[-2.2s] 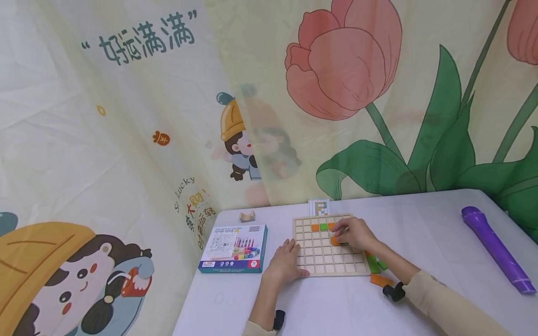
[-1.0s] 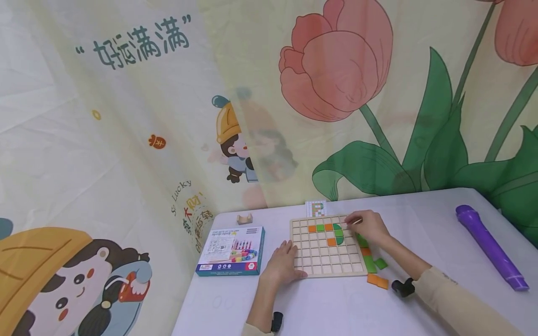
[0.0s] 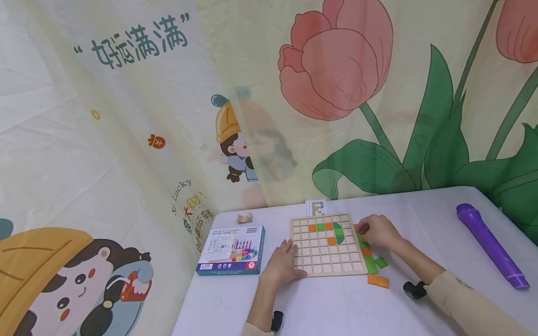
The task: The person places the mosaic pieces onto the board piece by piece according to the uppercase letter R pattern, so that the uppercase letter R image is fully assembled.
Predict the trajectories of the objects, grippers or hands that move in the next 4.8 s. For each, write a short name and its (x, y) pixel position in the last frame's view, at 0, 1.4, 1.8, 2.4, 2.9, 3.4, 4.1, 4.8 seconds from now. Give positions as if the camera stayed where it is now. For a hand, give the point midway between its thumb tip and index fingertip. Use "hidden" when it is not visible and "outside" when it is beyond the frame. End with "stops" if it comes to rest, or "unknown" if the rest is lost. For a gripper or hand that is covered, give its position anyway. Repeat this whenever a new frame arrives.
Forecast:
light green square tile: (361, 237) (339, 234) (330, 238) (322, 241) stops
right hand: (358, 237) (337, 229) (329, 232) (320, 235) (321, 236) (339, 226) (359, 224) (359, 222)

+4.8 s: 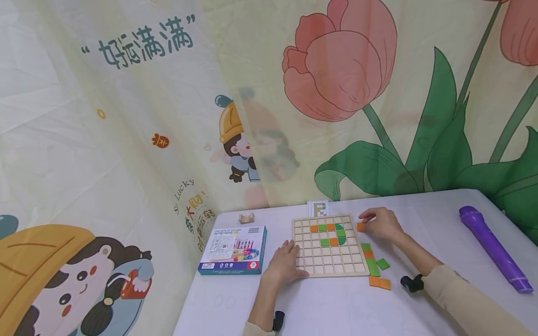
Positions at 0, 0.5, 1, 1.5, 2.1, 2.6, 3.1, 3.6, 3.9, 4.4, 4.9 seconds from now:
orange square tile: (361, 227) (349, 227) (332, 229) (321, 236) (315, 242) stops
right hand: (361, 223) (348, 223) (333, 226) (320, 232) (314, 239) (317, 236) (332, 226) (348, 228) (354, 231) (362, 241) (365, 246)

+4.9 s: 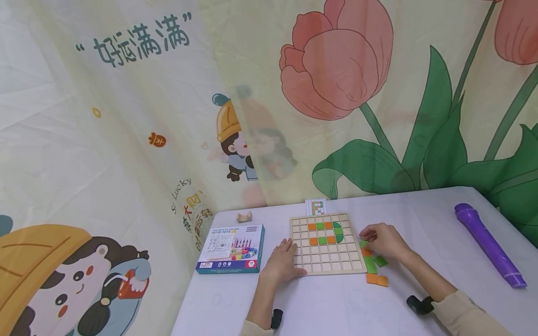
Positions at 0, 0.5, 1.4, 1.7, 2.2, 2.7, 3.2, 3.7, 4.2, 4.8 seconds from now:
light green square tile: (364, 244) (364, 243) (336, 233) (329, 232) (319, 232) (312, 234) stops
right hand: (362, 244) (361, 237) (335, 226) (329, 225) (317, 227) (311, 229) (313, 231) (325, 224) (345, 228) (363, 241)

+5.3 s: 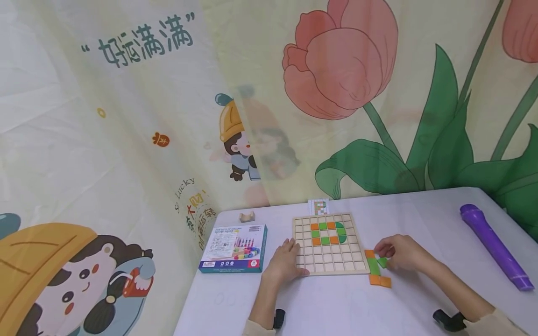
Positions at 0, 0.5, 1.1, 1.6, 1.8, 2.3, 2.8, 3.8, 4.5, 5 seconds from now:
light green square tile: (383, 262) (383, 260) (360, 248) (346, 245) (341, 245) (328, 246) (319, 248) stops
right hand: (381, 261) (381, 255) (359, 243) (346, 240) (340, 240) (328, 241) (318, 244) (322, 242) (347, 237) (363, 249)

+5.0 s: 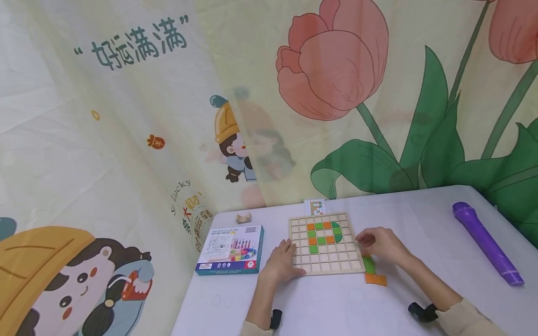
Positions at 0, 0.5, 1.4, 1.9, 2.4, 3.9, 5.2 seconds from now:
orange square tile: (366, 252) (368, 252) (336, 245) (324, 247) stops
right hand: (359, 248) (364, 251) (335, 239) (323, 241) (321, 242) (347, 240) (366, 258)

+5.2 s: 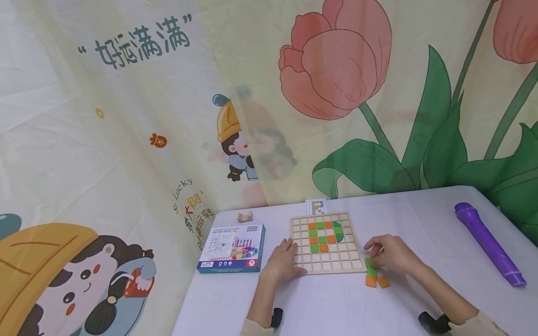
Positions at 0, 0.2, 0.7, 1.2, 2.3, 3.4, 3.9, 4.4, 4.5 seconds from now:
light green square tile: (370, 262) (364, 259) (343, 253) (334, 255) stops
orange square tile: (383, 282) (383, 282) (383, 282) (383, 282) (383, 282) (383, 282) (384, 282) (358, 266) (354, 264)
right hand: (367, 258) (361, 253) (342, 249) (333, 249) (342, 249) (379, 277) (379, 276) (355, 261) (350, 258)

